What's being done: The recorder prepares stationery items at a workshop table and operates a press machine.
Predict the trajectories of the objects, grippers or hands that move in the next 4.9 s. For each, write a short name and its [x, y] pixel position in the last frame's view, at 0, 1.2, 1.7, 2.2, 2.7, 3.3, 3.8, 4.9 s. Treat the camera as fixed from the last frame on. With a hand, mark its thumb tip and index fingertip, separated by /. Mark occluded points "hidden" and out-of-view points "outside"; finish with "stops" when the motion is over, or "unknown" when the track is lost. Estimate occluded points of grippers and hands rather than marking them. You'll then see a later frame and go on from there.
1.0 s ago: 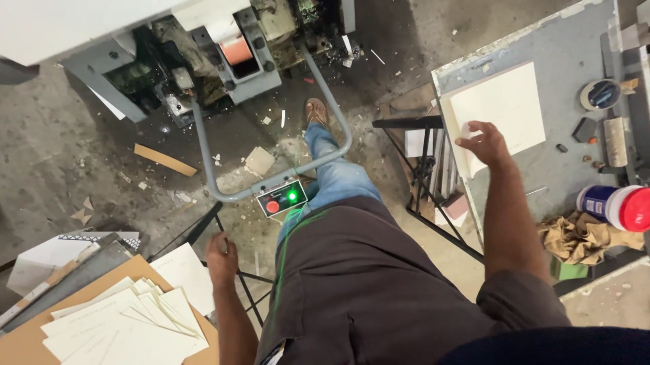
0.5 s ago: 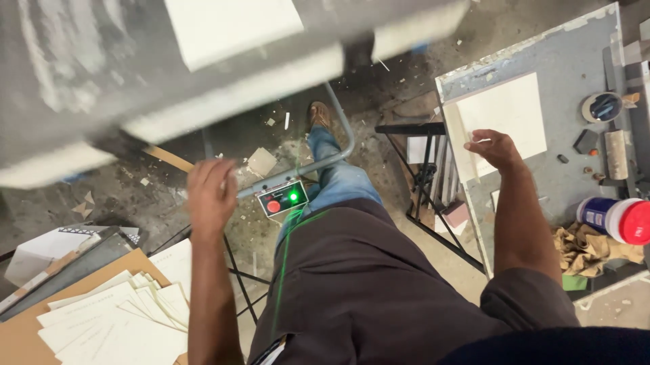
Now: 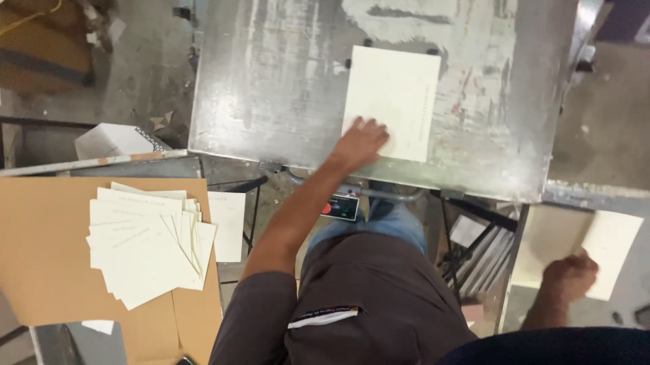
cream paper sheet: [391, 101] [124, 269] stops
cream paper sheet: [594, 251] [383, 47] outside [387, 68] [507, 3] [386, 101] [377, 91] outside
left hand: [376, 158]/[382, 129] [175, 260]/[165, 255] [299, 158]/[296, 134] [343, 96]/[350, 85] [364, 157]/[364, 140] [294, 241]/[288, 234] [296, 227]/[293, 221] [288, 230]/[284, 223]
right hand: [574, 251]/[561, 254] [400, 99]/[386, 80] outside [419, 124]/[423, 94] [520, 90]/[545, 73] [397, 147]/[387, 127] [384, 140]/[374, 123] outside

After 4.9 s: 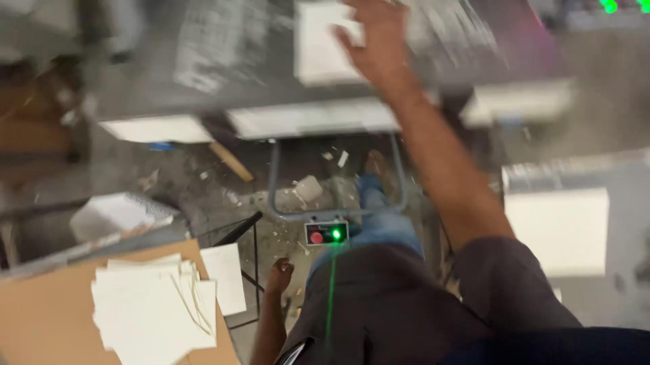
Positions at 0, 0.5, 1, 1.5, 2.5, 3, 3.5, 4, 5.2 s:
cream paper sheet: [340, 43] hidden hidden hidden [337, 164] [103, 250] [130, 315] [163, 297] [163, 297]
cream paper sheet: [559, 231] [559, 231] [559, 231] [582, 246] [414, 136] [352, 131] [367, 89] hidden hidden
cream paper sheet: hidden hidden hidden hidden [560, 255] [560, 255] [560, 255] [560, 255] [589, 265]
left hand: [293, 263]/[288, 256] [296, 249]/[293, 241] [297, 250]/[294, 242] [312, 244]/[311, 236] [352, 194]/[355, 189] [150, 278]/[150, 265] [189, 295]/[171, 289] [261, 266]/[260, 256] [326, 213]/[331, 204]
right hand: [337, 41]/[350, 15] [506, 234]/[534, 224] [533, 256]/[546, 247] [532, 256]/[541, 247] [450, 175]/[436, 162] [371, 175]/[361, 163] [374, 132]/[378, 102] [466, 209]/[479, 203] [533, 267]/[544, 255]

